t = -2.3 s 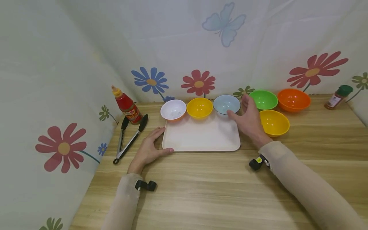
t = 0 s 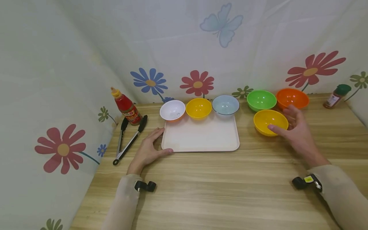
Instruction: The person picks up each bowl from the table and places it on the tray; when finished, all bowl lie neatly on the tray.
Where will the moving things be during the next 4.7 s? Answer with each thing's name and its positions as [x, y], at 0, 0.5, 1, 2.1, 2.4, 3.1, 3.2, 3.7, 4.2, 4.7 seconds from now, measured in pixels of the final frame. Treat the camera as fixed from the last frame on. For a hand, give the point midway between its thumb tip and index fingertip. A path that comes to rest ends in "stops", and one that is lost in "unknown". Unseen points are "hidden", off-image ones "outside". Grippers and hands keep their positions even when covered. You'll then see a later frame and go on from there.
yellow plastic bowl: [271, 123] [271, 123] [271, 123] [266, 119] [258, 115] [227, 122] [222, 124] [206, 131] [201, 136] [200, 137]
right hand: [273, 114] [269, 119] [267, 121] [262, 117] [255, 114] [224, 122] [219, 124] [203, 130] [199, 135] [198, 136]

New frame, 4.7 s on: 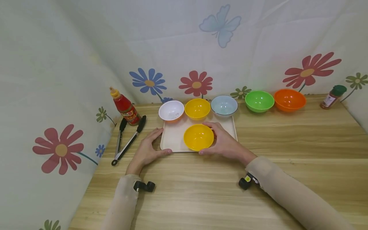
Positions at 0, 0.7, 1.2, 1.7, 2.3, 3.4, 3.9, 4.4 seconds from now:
yellow plastic bowl: [199, 137] [194, 135] [185, 134] [177, 135] [174, 135] [171, 135] stops
right hand: [197, 136] [196, 134] [189, 134] [185, 135] [182, 135] [180, 134] [184, 129] [198, 112]

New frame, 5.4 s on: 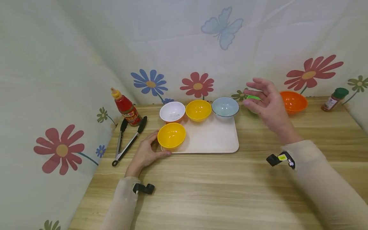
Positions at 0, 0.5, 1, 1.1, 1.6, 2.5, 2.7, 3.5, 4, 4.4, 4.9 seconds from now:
orange plastic bowl: [292, 103] [292, 103] [292, 103] [292, 103] [292, 103] [291, 102] [291, 102] [297, 100] [296, 89] [285, 85] [268, 87]
right hand: [243, 91] [275, 82] [298, 78] [300, 79] [299, 90] [289, 102] [288, 101] [293, 98] [291, 88] [280, 84] [263, 88]

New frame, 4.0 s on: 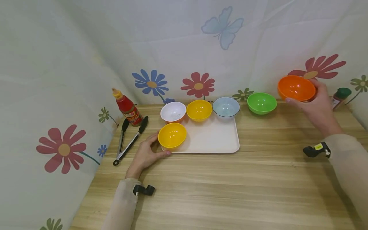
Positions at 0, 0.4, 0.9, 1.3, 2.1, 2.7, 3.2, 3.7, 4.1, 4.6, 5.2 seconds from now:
orange plastic bowl: [297, 89] [285, 85] [268, 87] [251, 94] [221, 114] [212, 126] [208, 133] [205, 136] [202, 134] [201, 133] [200, 133]
right hand: [292, 88] [281, 84] [264, 88] [248, 95] [218, 114] [210, 125] [206, 132] [203, 135] [202, 133] stops

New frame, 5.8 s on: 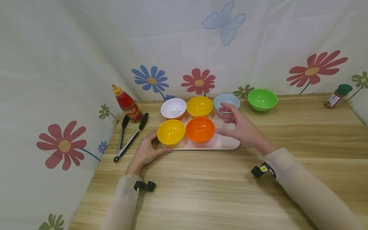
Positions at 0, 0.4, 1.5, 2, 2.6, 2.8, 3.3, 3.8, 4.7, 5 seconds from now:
green plastic bowl: [262, 100] [262, 100] [262, 100] [262, 100] [262, 100] [262, 99] [264, 99] [265, 94] [252, 91] [247, 99]
right hand: [213, 116] [227, 102] [266, 85] [266, 92] [262, 99] [261, 100] [261, 99] [262, 94] [250, 95] [245, 102]

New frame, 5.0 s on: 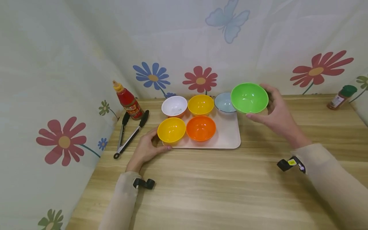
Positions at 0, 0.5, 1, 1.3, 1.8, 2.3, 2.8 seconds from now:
green plastic bowl: [250, 98] [240, 115] [234, 126] [232, 128] stops
right hand: [248, 101] [237, 116] [232, 126] [231, 128] stops

